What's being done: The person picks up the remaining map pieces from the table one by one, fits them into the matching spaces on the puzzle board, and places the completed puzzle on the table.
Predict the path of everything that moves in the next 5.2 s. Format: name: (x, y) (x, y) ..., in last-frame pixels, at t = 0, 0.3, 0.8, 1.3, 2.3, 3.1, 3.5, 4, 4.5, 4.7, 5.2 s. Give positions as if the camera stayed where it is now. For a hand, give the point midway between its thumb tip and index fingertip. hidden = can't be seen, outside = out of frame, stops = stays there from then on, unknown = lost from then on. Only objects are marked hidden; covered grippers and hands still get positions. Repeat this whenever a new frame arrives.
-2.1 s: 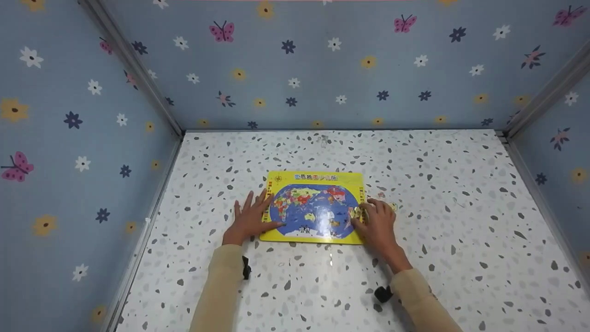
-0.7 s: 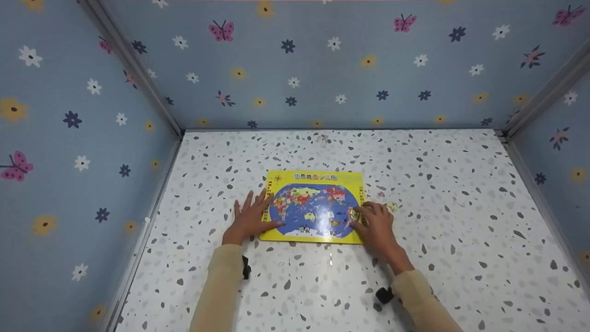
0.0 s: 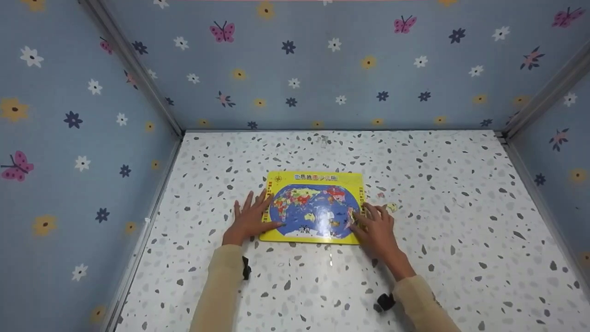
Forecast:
right hand: (344, 214) (346, 216) (346, 219) (345, 221) (362, 209) (375, 196) (378, 191) (375, 188) (372, 187) (373, 190) (374, 191)

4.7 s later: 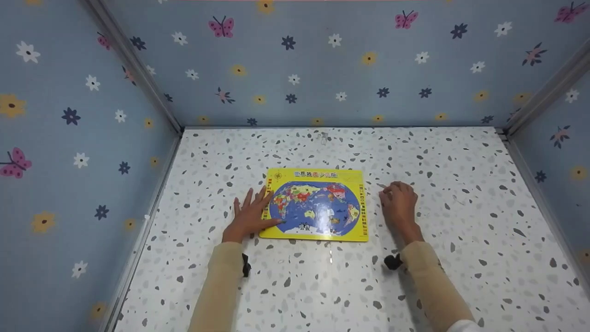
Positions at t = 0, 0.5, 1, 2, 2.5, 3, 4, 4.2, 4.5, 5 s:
small pink map piece: (383, 192) (380, 192) (376, 194) (367, 195) (358, 199) (353, 203) stops
right hand: (373, 187) (374, 188) (370, 188) (360, 191) (352, 195) (347, 199) (344, 201) stops

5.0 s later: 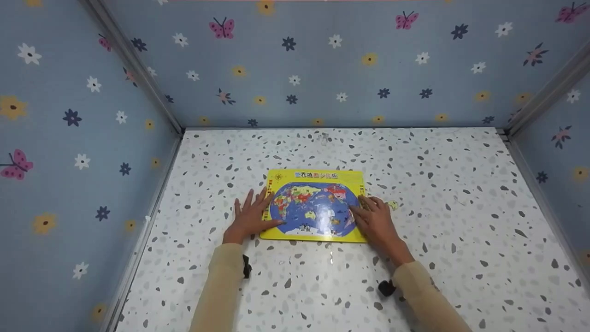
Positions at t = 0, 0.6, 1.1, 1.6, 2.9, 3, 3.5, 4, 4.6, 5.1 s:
right hand: (344, 205) (346, 206) (351, 206) (357, 204) (382, 200) (384, 200) (387, 200) (388, 201) (386, 200) (378, 199)

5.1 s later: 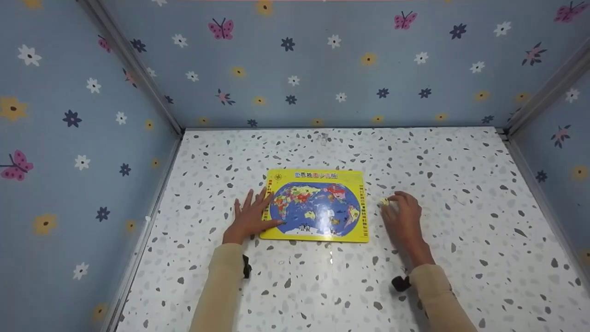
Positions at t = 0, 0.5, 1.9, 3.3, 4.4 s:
pale yellow-green map piece: (385, 203) (376, 202) (332, 207) (313, 213) (311, 215)
right hand: (378, 198) (367, 198) (326, 203) (306, 210) (303, 217)

